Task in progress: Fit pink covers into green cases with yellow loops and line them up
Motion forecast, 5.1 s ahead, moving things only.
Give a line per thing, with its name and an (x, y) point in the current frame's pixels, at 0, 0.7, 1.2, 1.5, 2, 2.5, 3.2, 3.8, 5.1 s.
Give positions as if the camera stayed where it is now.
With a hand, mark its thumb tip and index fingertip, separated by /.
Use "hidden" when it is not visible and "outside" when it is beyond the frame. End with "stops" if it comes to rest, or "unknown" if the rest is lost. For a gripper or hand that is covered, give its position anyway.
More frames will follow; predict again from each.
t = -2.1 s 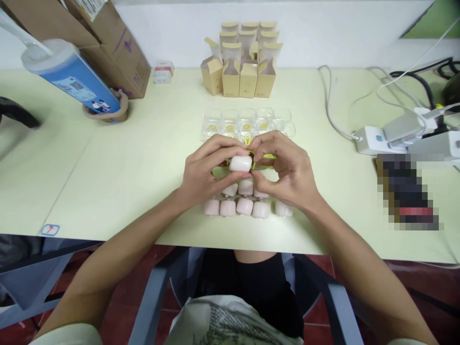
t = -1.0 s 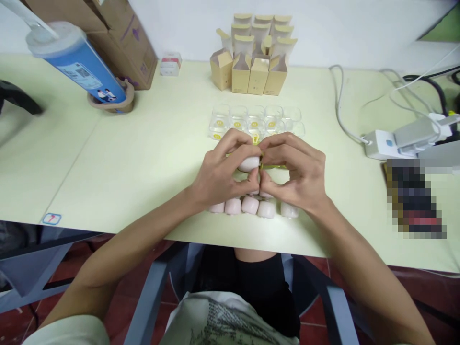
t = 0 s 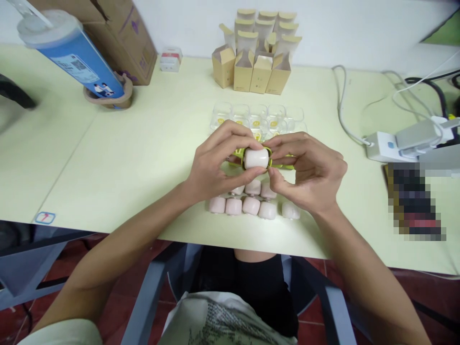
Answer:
pink rounded cover: (256, 159) (252, 170) (251, 160) (253, 159) (252, 149) (256, 143) hidden hidden (218, 150)
green case with yellow loop: (266, 157) (257, 162) (261, 158) (264, 159) (263, 154) (272, 144) (213, 135) (218, 143) (218, 141)
left hand: (265, 169)/(261, 149) (268, 183)/(261, 164) (265, 177)/(261, 155) (263, 178)/(265, 154) (257, 162)/(263, 138) (264, 171)/(265, 113) (223, 151)/(224, 124) (225, 152)/(221, 140) (211, 115)/(211, 111)
right hand: (262, 172)/(270, 162) (266, 170)/(259, 162) (264, 169)/(258, 160) (267, 160)/(261, 153) (252, 174)/(258, 136) (268, 157)/(283, 121) (292, 146)/(299, 125) (297, 144)/(284, 145) (305, 122)/(308, 107)

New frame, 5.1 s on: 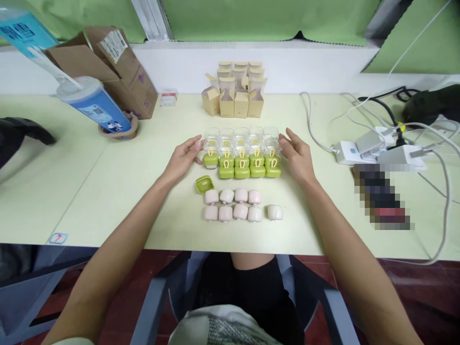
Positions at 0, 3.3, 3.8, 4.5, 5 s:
green case with yellow loop: (204, 184) (204, 184) (204, 184) (206, 185) (206, 172)
pink rounded cover: (254, 196) (254, 196) (254, 196) (254, 198) (262, 179)
right hand: (278, 139)/(281, 127) (279, 139)/(278, 127) (281, 137)/(284, 129) (258, 204)/(246, 197) (267, 181)/(257, 171)

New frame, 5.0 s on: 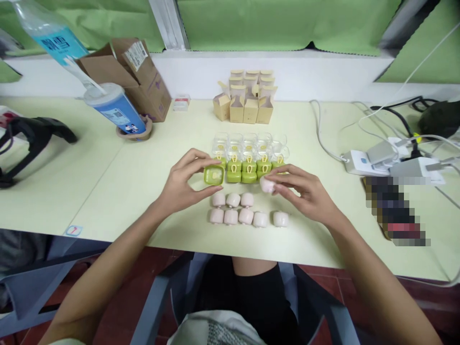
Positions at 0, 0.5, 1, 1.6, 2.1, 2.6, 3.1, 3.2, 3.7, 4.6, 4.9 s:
green case with yellow loop: (213, 175) (241, 169) (240, 175) (240, 175) (239, 177) (240, 176) (241, 172) (247, 167) (250, 171) stops
pink rounded cover: (268, 185) (257, 166) (252, 173) (251, 172) (251, 175) (251, 174) (247, 178) (245, 176) (246, 183) stops
left hand: (221, 186)/(221, 163) (252, 181)/(249, 153) (251, 190)/(248, 159) (252, 193)/(248, 163) (253, 195)/(248, 163) (254, 192)/(244, 164) (249, 188)/(250, 167) (249, 186)/(246, 168) (251, 187)/(250, 176) (257, 190)/(249, 177) (252, 186)/(246, 175)
right hand: (274, 187)/(263, 177) (264, 169)/(260, 154) (256, 174)/(251, 163) (255, 175)/(249, 165) (255, 178)/(250, 167) (251, 180)/(250, 166) (248, 190)/(248, 171) (249, 190)/(252, 173) (250, 189)/(252, 186) stops

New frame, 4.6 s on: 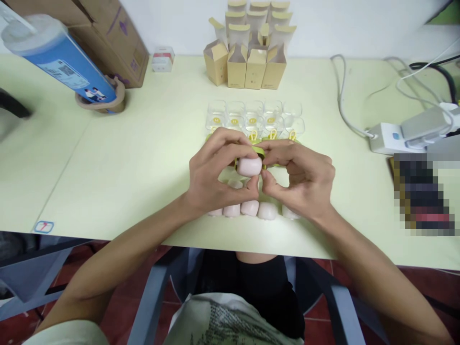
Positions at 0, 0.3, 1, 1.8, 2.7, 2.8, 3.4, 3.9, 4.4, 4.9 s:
green case with yellow loop: (256, 152) (255, 152) (268, 152) (258, 156) (252, 165) (249, 159) (216, 162) (216, 156) stops
pink rounded cover: (249, 167) (248, 164) (257, 155) (252, 167) hidden hidden hidden (215, 167) hidden hidden
left hand: (269, 177)/(259, 160) (261, 171)/(254, 156) (266, 182)/(263, 147) (253, 178)/(253, 136) (256, 182)/(265, 137) (246, 175)/(254, 136) (211, 168)/(213, 156) (209, 162)/(211, 151) (219, 165)/(204, 133) (221, 166)/(207, 134)
right hand: (260, 174)/(261, 173) (258, 176)/(260, 171) (254, 175)/(261, 143) (258, 182)/(254, 154) (259, 180)/(256, 145) (265, 175)/(263, 141) (300, 146)/(286, 148) (302, 148)/(285, 151) (288, 152)/(300, 138) (283, 162)/(300, 143)

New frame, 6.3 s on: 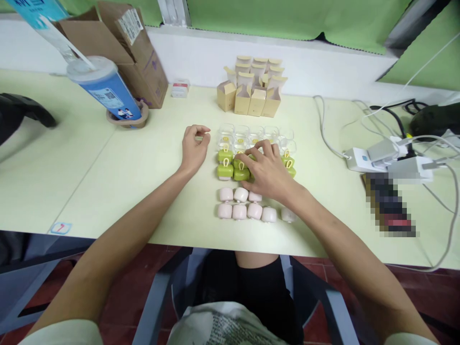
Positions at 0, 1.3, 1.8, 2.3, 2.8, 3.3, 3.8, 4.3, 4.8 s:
pink rounded cover: (226, 195) (226, 195) (225, 194) (218, 190) (273, 163) (263, 169) (262, 177) (264, 186) (268, 190)
green case with yellow loop: (241, 172) (318, 179) (332, 192) (300, 147) (290, 161) (277, 168) (275, 173) (275, 175) (278, 182)
green case with yellow loop: (241, 159) (311, 174) (316, 175) stops
left hand: (211, 132)/(207, 133) (203, 130)/(205, 130) (208, 191)/(233, 193) (217, 192)/(229, 181) (281, 176)/(277, 155) (273, 180)/(259, 164) (281, 203)/(266, 170) (278, 210)/(270, 180) (278, 201)/(277, 188)
right hand: (243, 178)/(237, 159) (317, 182)/(316, 168) (333, 184)/(325, 169) (289, 163)/(294, 136) (276, 178)/(279, 149) (266, 183)/(269, 150) (265, 190)/(273, 178) (268, 195)/(276, 187) (269, 198)/(275, 192)

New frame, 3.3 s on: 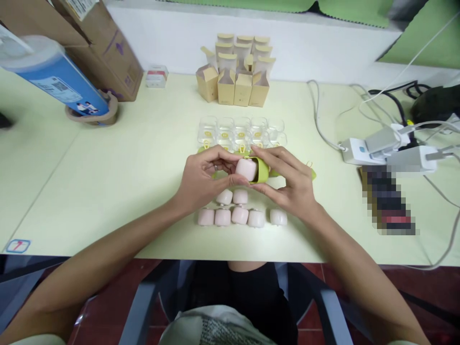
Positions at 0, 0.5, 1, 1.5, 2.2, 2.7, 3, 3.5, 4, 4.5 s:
pink rounded cover: (246, 170) (243, 180) (248, 189) (252, 194) (254, 191) (244, 179) (250, 167) (247, 176) (247, 173) (247, 172)
green case with yellow loop: (259, 170) (257, 175) (259, 177) (262, 186) (263, 186) (256, 180) (262, 168) (262, 177) (260, 174) (260, 174)
left hand: (254, 184)/(241, 164) (263, 214)/(247, 171) (262, 219)/(252, 183) (261, 209)/(260, 193) (264, 210)/(252, 191) (258, 208)/(254, 169) (256, 197)/(261, 155) (254, 193)/(255, 167) (255, 195)/(254, 165) (259, 193)/(251, 170)
right hand: (249, 186)/(249, 147) (248, 195)/(255, 181) (252, 199)/(259, 191) (253, 204)/(258, 198) (253, 203)/(257, 201) (250, 202)/(257, 170) (253, 188)/(261, 156) (256, 198)/(258, 161) (254, 193)/(256, 160) (252, 190)/(257, 161)

